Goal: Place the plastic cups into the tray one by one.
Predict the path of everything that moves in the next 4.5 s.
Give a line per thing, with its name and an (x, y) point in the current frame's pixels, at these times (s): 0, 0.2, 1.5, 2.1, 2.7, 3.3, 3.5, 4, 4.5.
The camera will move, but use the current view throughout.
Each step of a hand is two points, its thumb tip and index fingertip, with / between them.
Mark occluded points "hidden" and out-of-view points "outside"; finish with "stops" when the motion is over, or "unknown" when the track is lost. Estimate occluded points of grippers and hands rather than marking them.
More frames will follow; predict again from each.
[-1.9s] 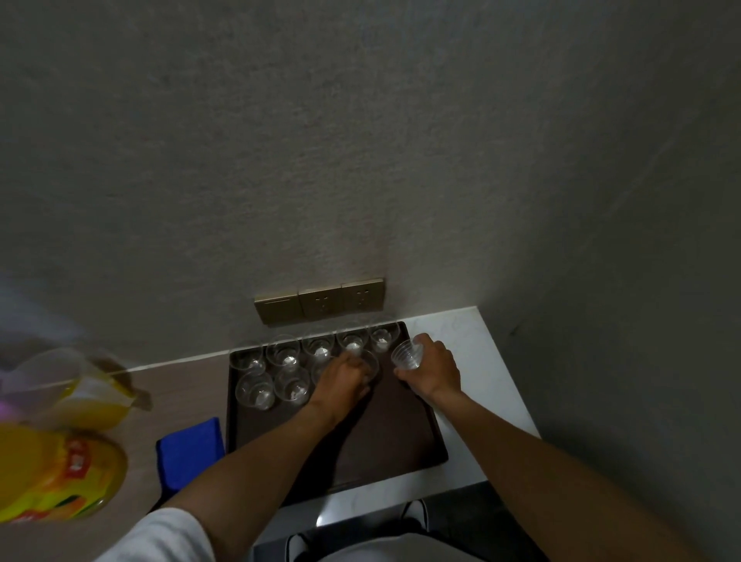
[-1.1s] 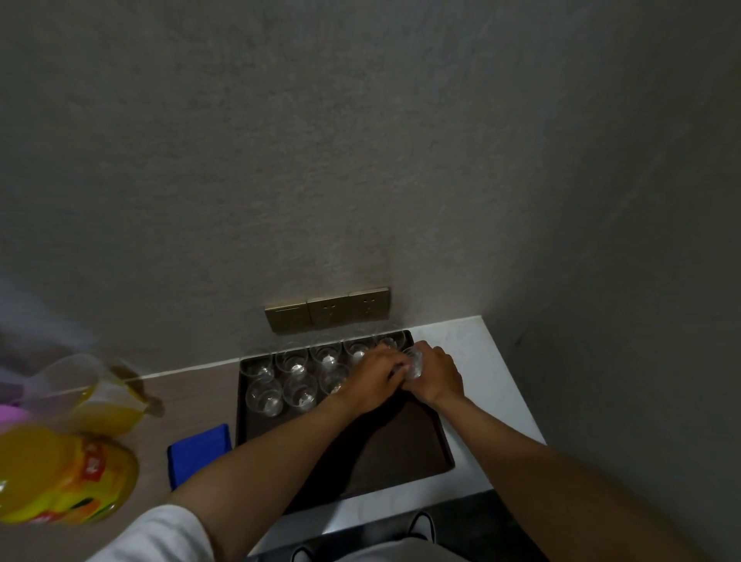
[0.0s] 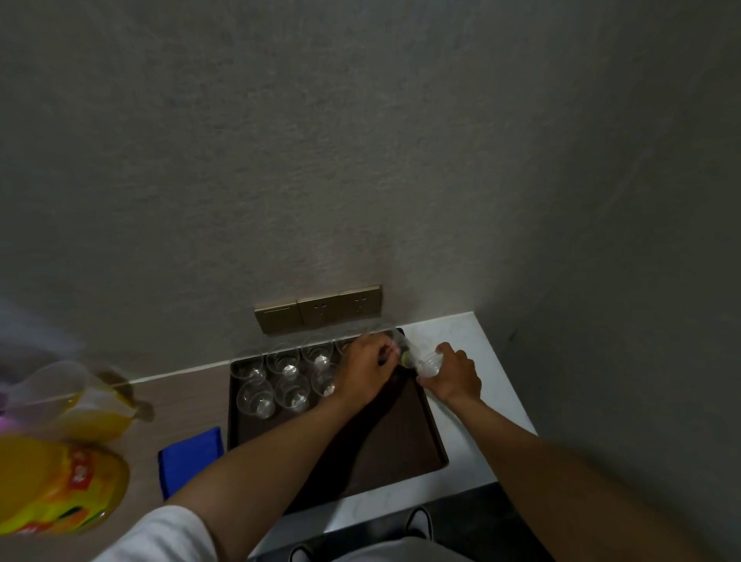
stack of clear plastic cups: (430, 365) (431, 365) (429, 356) (407, 381) (329, 425) (312, 444) (318, 443) (327, 437) (325, 432)
clear plastic cup: (404, 351) (396, 358) (401, 361) (397, 366) stops
clear plastic cup: hidden hidden hidden hidden hidden (281, 441) (251, 435) (253, 442) (254, 436)
left hand: (397, 349)/(392, 356) (402, 371)/(400, 370) (413, 376)/(405, 361) (387, 375)/(388, 378) (310, 425)/(313, 425) (278, 440)/(277, 441) (242, 436)/(243, 442) (257, 468)/(258, 457) (262, 455)/(262, 445)
right hand: (415, 378)/(437, 351) (415, 378)/(437, 351) (414, 369)/(431, 342) (382, 386)/(393, 360) (312, 434)/(320, 403) (287, 461)/(305, 428) (295, 460)/(316, 424) (304, 451)/(324, 418) (301, 444)/(322, 409)

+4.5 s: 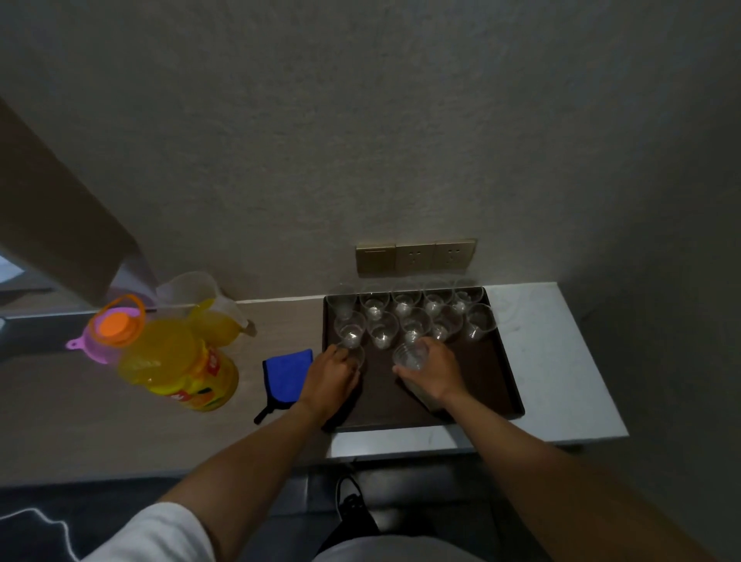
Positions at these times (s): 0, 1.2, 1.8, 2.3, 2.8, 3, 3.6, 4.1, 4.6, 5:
stack of clear plastic cups: (413, 364) (415, 368) (419, 370) (429, 366) (432, 363) (432, 362) (432, 361) (432, 368) (431, 374) (446, 367)
clear plastic cup: hidden hidden (407, 365) (385, 364) (389, 356) (390, 355) hidden hidden hidden hidden
clear plastic cup: hidden hidden hidden hidden hidden hidden hidden hidden (422, 369) (427, 350)
left hand: (355, 375)/(355, 367) (419, 379)/(419, 383) (408, 361)/(407, 367) (391, 356)/(388, 362) (395, 372)/(390, 368) (389, 371)/(389, 366) (406, 373)/(405, 352) (422, 381)/(426, 382) (416, 387)/(412, 382) (419, 353)/(417, 356)
right hand: (393, 370)/(411, 345) (398, 382)/(409, 361) (397, 386)/(413, 360) (409, 375)/(432, 345) (412, 370)/(437, 344) (412, 368)/(435, 345) (410, 368)/(433, 344) (414, 393)/(431, 346) (417, 398)/(425, 362) (427, 386)/(442, 358)

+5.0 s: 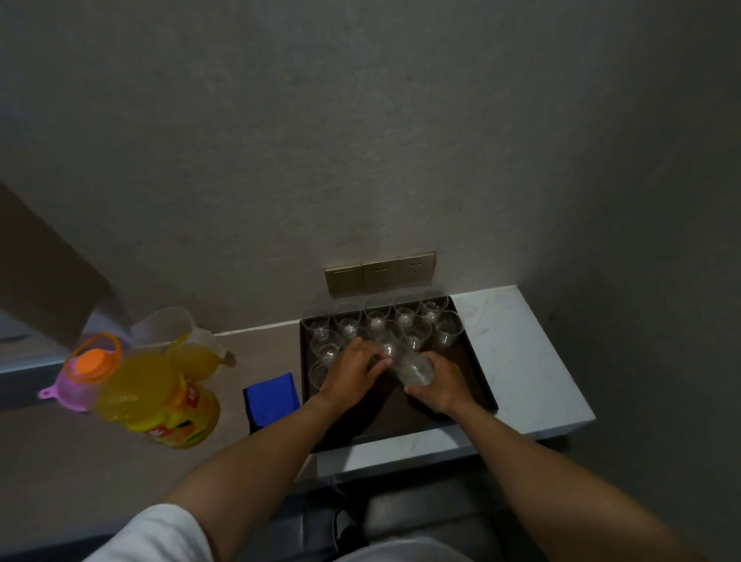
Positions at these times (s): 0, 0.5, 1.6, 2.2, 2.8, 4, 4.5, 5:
stack of clear plastic cups: (419, 372) (434, 366) (434, 367) (435, 366) (451, 378) (471, 375) stops
clear plastic cup: (398, 356) (390, 371) (397, 367) hidden hidden (391, 365) stops
left hand: (391, 360)/(390, 363) (396, 372)/(389, 376) (399, 391)/(394, 373) (423, 374)/(423, 379) (428, 368)/(425, 367) (423, 393)/(426, 384) (436, 385)/(435, 363) (455, 379)/(458, 380)
right hand: (403, 392)/(415, 364) (417, 381)/(437, 358) (418, 380)/(437, 356) (415, 383)/(432, 359) (432, 397)/(448, 371) (450, 379)/(475, 356) (450, 379)/(476, 355) (447, 386)/(471, 357)

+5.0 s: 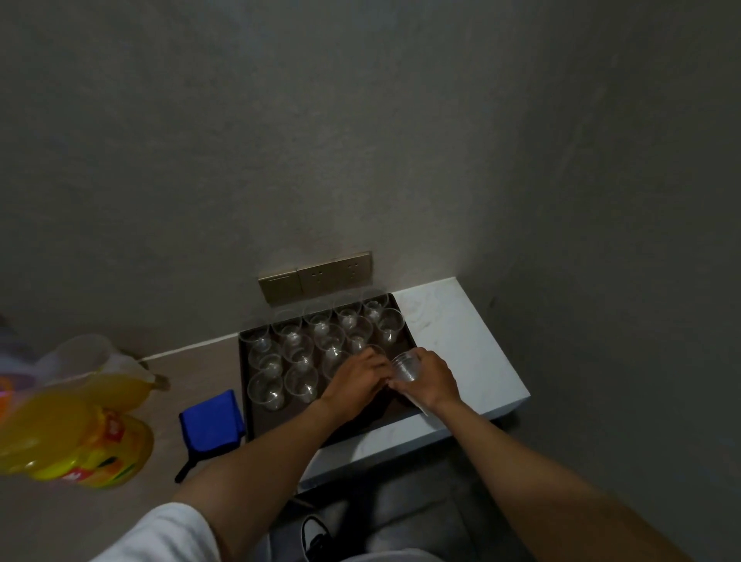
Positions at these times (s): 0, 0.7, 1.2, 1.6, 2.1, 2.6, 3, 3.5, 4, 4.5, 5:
stack of clear plastic cups: (409, 371) (410, 377) (429, 376) (434, 352) (424, 339) (435, 341) (439, 339) (448, 349) (422, 365) (387, 414) (336, 437)
clear plastic cup: hidden (403, 374) (394, 353) (401, 350) stops
clear plastic cup: hidden hidden hidden hidden hidden hidden hidden hidden hidden (357, 402) (272, 434)
left hand: (392, 376)/(396, 376) (402, 394)/(395, 389) (390, 355)/(387, 357) (403, 362)/(397, 362) (394, 375)/(393, 370) (402, 377)/(397, 365) (431, 353)/(429, 344) (435, 360)/(439, 356) (414, 378)/(409, 377) (347, 408)/(344, 409) (283, 448)/(279, 438)
right hand: (386, 384)/(409, 352) (394, 398)/(408, 368) (412, 386)/(433, 356) (417, 361)/(445, 338) (406, 348)/(428, 325) (422, 350)/(439, 325) (425, 349)/(439, 321) (432, 363)/(438, 331) (408, 386)/(412, 351) (367, 431)/(376, 402) (313, 452)/(329, 410)

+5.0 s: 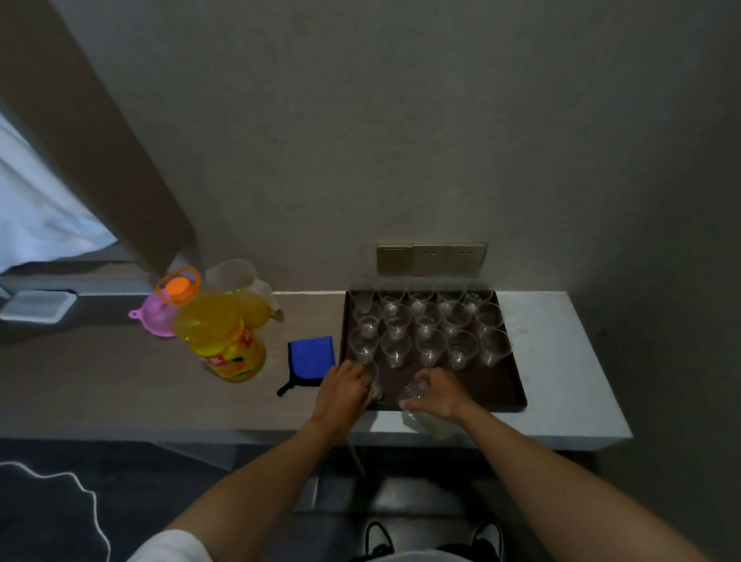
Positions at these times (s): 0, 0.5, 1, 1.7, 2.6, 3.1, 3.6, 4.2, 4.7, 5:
stack of clear plastic cups: (420, 403) (420, 400) (418, 391) (428, 383) (443, 393) (442, 391) (442, 389) (448, 387) (457, 390) (473, 396)
left hand: (372, 396)/(370, 386) (369, 396)/(371, 380) (404, 386)/(406, 370) (413, 383)/(413, 382) (409, 383)/(404, 386) (406, 387)/(406, 379) (412, 394)/(407, 375) (435, 384)/(433, 382) (445, 391)/(438, 389) (440, 377)/(437, 381)
right hand: (399, 408)/(416, 378) (398, 401)/(415, 375) (398, 392)/(412, 375) (409, 396)/(425, 354) (423, 397)/(440, 372) (422, 390)/(438, 365) (420, 389)/(433, 367) (426, 391)/(436, 362) (442, 400)/(447, 375) (452, 401)/(464, 378)

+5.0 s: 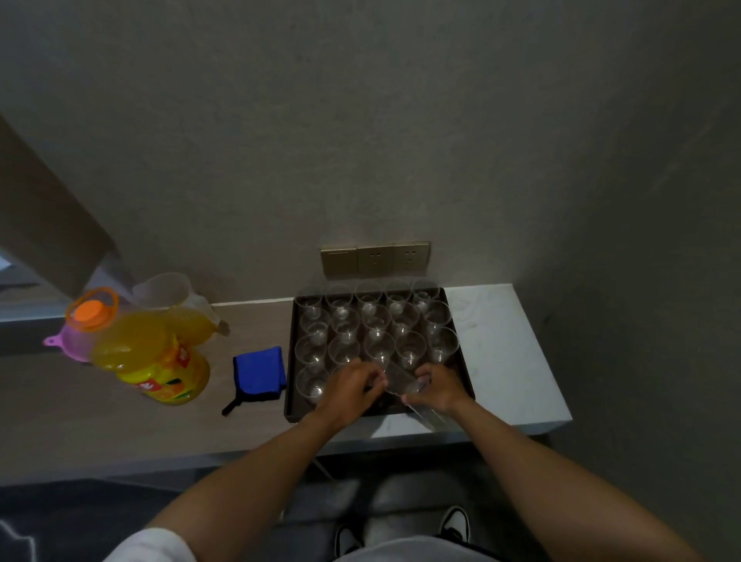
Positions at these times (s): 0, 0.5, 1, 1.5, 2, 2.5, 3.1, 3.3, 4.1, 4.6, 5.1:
stack of clear plastic cups: (421, 396) (426, 400) (429, 401) (430, 394) (436, 391) (445, 391) (458, 391) (460, 390) (458, 377) (460, 371) (450, 377)
clear plastic cup: (397, 378) (381, 384) (386, 379) hidden hidden hidden (378, 373) (378, 373) (378, 373) hidden hidden
left hand: (386, 382)/(383, 385) (384, 394)/(378, 402) (390, 405)/(390, 393) (415, 390)/(421, 385) (425, 399)/(422, 395) (421, 373)/(414, 380) (423, 387)/(417, 390) (419, 396)/(417, 396) (424, 395)/(423, 376) (414, 394)/(412, 393) (421, 389)/(418, 392)
right hand: (401, 403)/(413, 379) (403, 400)/(416, 377) (406, 401)/(420, 380) (411, 396)/(421, 368) (427, 408)/(432, 369) (434, 407)/(439, 371) (444, 398)/(455, 372) (445, 399)/(457, 372) (442, 386)/(453, 358) (445, 386)/(459, 355) (435, 389)/(449, 357)

